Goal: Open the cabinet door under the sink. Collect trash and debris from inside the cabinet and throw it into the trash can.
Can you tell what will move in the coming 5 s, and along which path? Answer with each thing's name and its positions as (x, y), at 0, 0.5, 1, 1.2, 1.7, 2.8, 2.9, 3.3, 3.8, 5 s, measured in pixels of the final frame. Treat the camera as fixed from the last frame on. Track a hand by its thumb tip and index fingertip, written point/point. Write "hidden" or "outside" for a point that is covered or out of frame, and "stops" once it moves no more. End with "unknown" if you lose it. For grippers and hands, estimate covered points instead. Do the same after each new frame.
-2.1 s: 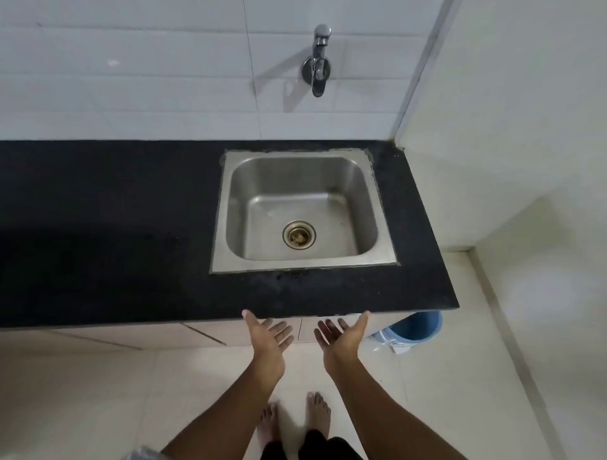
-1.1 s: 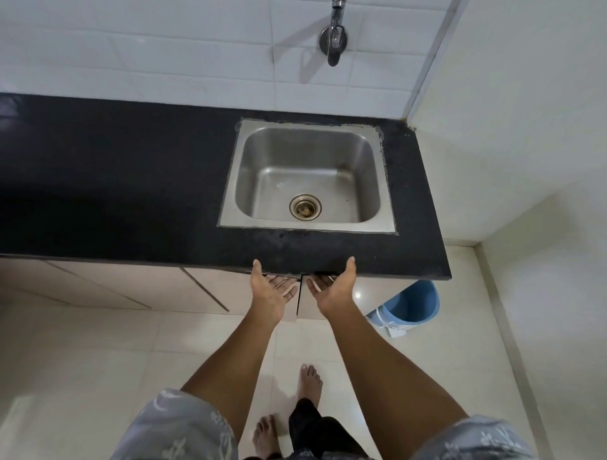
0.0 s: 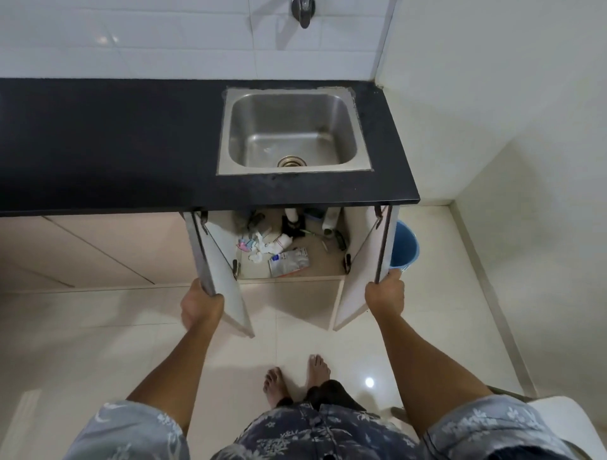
left cabinet door: (218, 275) (197, 275) (199, 275) (201, 275) (195, 274) stops
right cabinet door: (368, 267) (384, 266) (381, 265) (383, 267) (386, 253) stops
silver and orange plastic packet: (289, 262) (289, 262) (289, 262) (289, 262) (289, 262) (289, 262) (289, 262) (289, 262) (289, 262) (279, 250)
left hand: (220, 300)/(211, 293) (158, 308)/(151, 294) (164, 315)/(152, 301) (168, 310)/(152, 297) (221, 264)/(208, 247) (275, 262)/(266, 253) (275, 258)/(268, 250) (271, 256)/(266, 248) (268, 251)/(270, 251) (273, 244)/(267, 239)
right hand: (374, 287)/(387, 276) (420, 293)/(429, 282) (414, 296)/(426, 286) (412, 292)/(430, 286) (362, 254)/(371, 239) (290, 261)/(284, 250) (288, 259)/(282, 248) (284, 254)/(280, 245) (292, 249)/(291, 245) (283, 243)/(287, 242)

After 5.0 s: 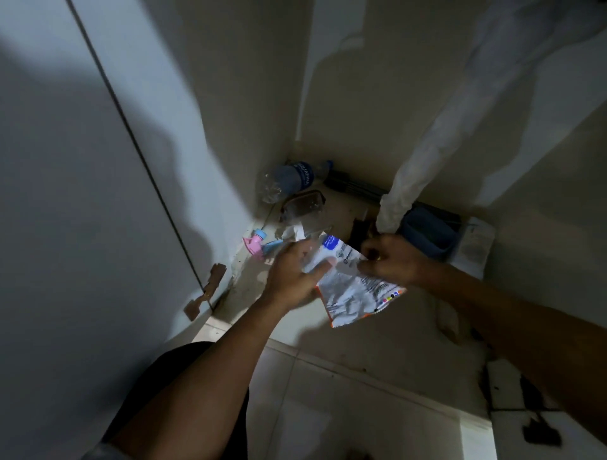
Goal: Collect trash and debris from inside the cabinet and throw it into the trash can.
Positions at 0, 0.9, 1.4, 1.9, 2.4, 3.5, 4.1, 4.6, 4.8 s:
silver and orange plastic packet: (351, 283) (264, 324) (257, 329) (258, 335) (278, 306) (310, 290) (275, 298) (273, 301) (277, 298)
crumpled white tissue paper: (295, 233) (289, 265) (295, 269) (275, 299) (316, 226) (313, 272) hidden hidden hidden
pink and blue spray nozzle: (257, 244) (257, 244) (257, 244) (257, 244) (257, 244) (257, 244) (258, 245) (265, 260) (264, 247)
left hand: (334, 259)/(318, 244) (251, 309)/(252, 306) (242, 307)/(244, 305) (247, 310)/(244, 306) (263, 295)/(256, 291) (316, 271)/(316, 268) (271, 289)/(265, 286) (270, 289)/(265, 289) (268, 290)/(263, 291)
right hand: (357, 266)/(370, 269) (304, 289)/(280, 252) (302, 268)/(304, 261) (282, 305)/(261, 292) (311, 229)/(316, 221) (323, 282)/(312, 267) (285, 248)/(277, 242) (283, 257)/(278, 253) (292, 245)/(277, 237)

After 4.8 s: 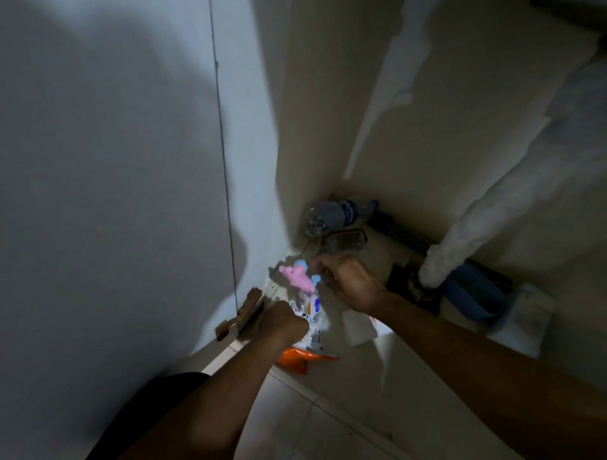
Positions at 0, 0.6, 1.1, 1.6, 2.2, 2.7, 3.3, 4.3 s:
silver and orange plastic packet: (308, 334) (317, 313) (317, 322) (319, 303) (306, 299) (343, 318) (339, 334) (315, 338)
pink and blue spray nozzle: (300, 277) (371, 244) (326, 298) (310, 283) (301, 279) (334, 298) (330, 300) (318, 318)
clear water bottle with blue label: (338, 215) (338, 215) (338, 215) (338, 215) (342, 213) (377, 210) (380, 320) (390, 392)
left hand: (298, 323)/(292, 323) (310, 300)/(300, 296) (307, 279)/(309, 286) (318, 290)/(293, 270) (310, 287)/(289, 269) (342, 305)/(335, 297) (340, 308)/(332, 299) (328, 314)/(306, 308)
right hand: (331, 281)/(317, 270) (392, 246)/(381, 244) (336, 303)/(330, 307) (332, 273)/(326, 273) (317, 237)/(314, 203) (424, 212)/(433, 196) (450, 355)/(413, 336) (399, 419)/(383, 380)

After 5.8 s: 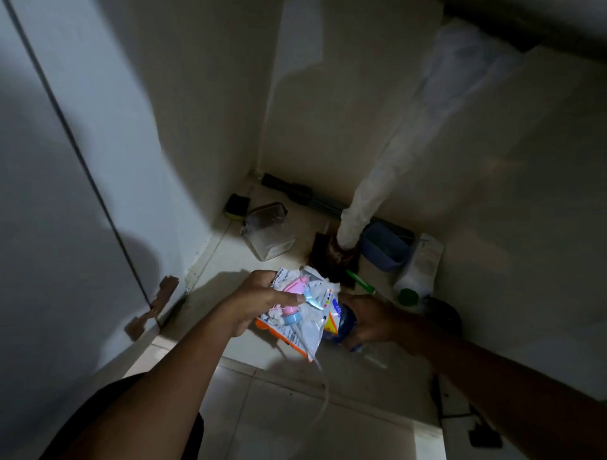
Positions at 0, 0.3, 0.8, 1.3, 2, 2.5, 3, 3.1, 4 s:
silver and orange plastic packet: (302, 313) (280, 290) (280, 289) (277, 288) (295, 313) (312, 323) (306, 305) (303, 309) hidden
crumpled white tissue paper: (285, 318) (268, 298) (267, 296) (267, 295) (276, 310) (298, 323) (371, 317) (411, 314) hidden
pink and blue spray nozzle: (297, 292) (274, 275) (276, 273) (273, 274) (293, 294) (313, 308) (295, 290) (294, 296) hidden
clear water bottle with blue label: (341, 324) (326, 285) (318, 282) (320, 285) (353, 348) (369, 362) (342, 289) (336, 286) hidden
brown cardboard tube: hidden hidden hidden hidden (364, 275) (363, 313) (336, 266) (337, 265) hidden
left hand: (302, 301)/(300, 291) (283, 276)/(280, 272) (283, 277)/(279, 272) (282, 279)/(277, 273) (297, 303)/(300, 299) (320, 317)/(314, 306) (303, 295)/(292, 295) (299, 307)/(281, 304) unknown
right hand: (344, 349)/(337, 315) (318, 249)/(319, 247) (326, 233)/(332, 228) (315, 226)/(316, 220) (367, 264)/(373, 254) (366, 298)/(369, 291) (332, 275)/(339, 284) (331, 279)/(345, 311) unknown

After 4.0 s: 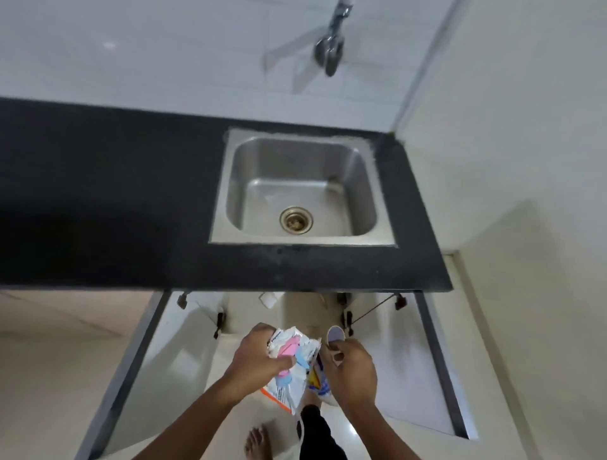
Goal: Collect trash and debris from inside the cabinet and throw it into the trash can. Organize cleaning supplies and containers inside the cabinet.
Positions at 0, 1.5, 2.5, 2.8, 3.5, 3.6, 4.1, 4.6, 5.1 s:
silver and orange plastic packet: (290, 368) (435, 275) (396, 294) (399, 291) (400, 288) (400, 288) (400, 288) hidden hidden
crumpled white tissue paper: (294, 353) (462, 257) (427, 279) (431, 280) hidden hidden hidden hidden hidden
pink and blue spray nozzle: (289, 353) (452, 263) hidden hidden hidden hidden hidden hidden hidden
clear water bottle with blue label: (320, 379) (441, 289) (394, 304) (399, 312) (399, 312) (399, 312) (399, 312) hidden hidden
brown cardboard tube: (336, 343) (430, 323) (404, 318) (405, 318) (389, 302) (389, 302) (389, 302) hidden hidden
left hand: (295, 362)/(281, 340) (451, 267)/(441, 260) (409, 279)/(395, 276) (402, 280)/(393, 277) (429, 261)/(425, 260) (440, 256)/(438, 255) (460, 199)/(461, 198) (315, 238)/(320, 238) (263, 321)/(266, 325)
right hand: (320, 345)/(327, 350) (467, 311)/(457, 318) (436, 302)/(434, 305) (436, 298)/(435, 305) (442, 281)/(436, 282) (451, 270)/(444, 271) (482, 209)/(475, 207) (356, 247)/(349, 249) (285, 330)/(282, 329)

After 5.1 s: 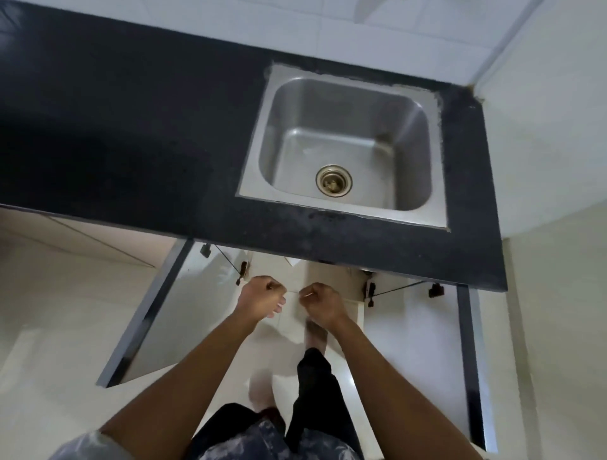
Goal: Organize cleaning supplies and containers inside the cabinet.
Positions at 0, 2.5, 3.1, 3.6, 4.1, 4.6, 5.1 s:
clear plastic container with brown rim: hidden (280, 226) (280, 226) (280, 226) (280, 226) (285, 230) (275, 242)

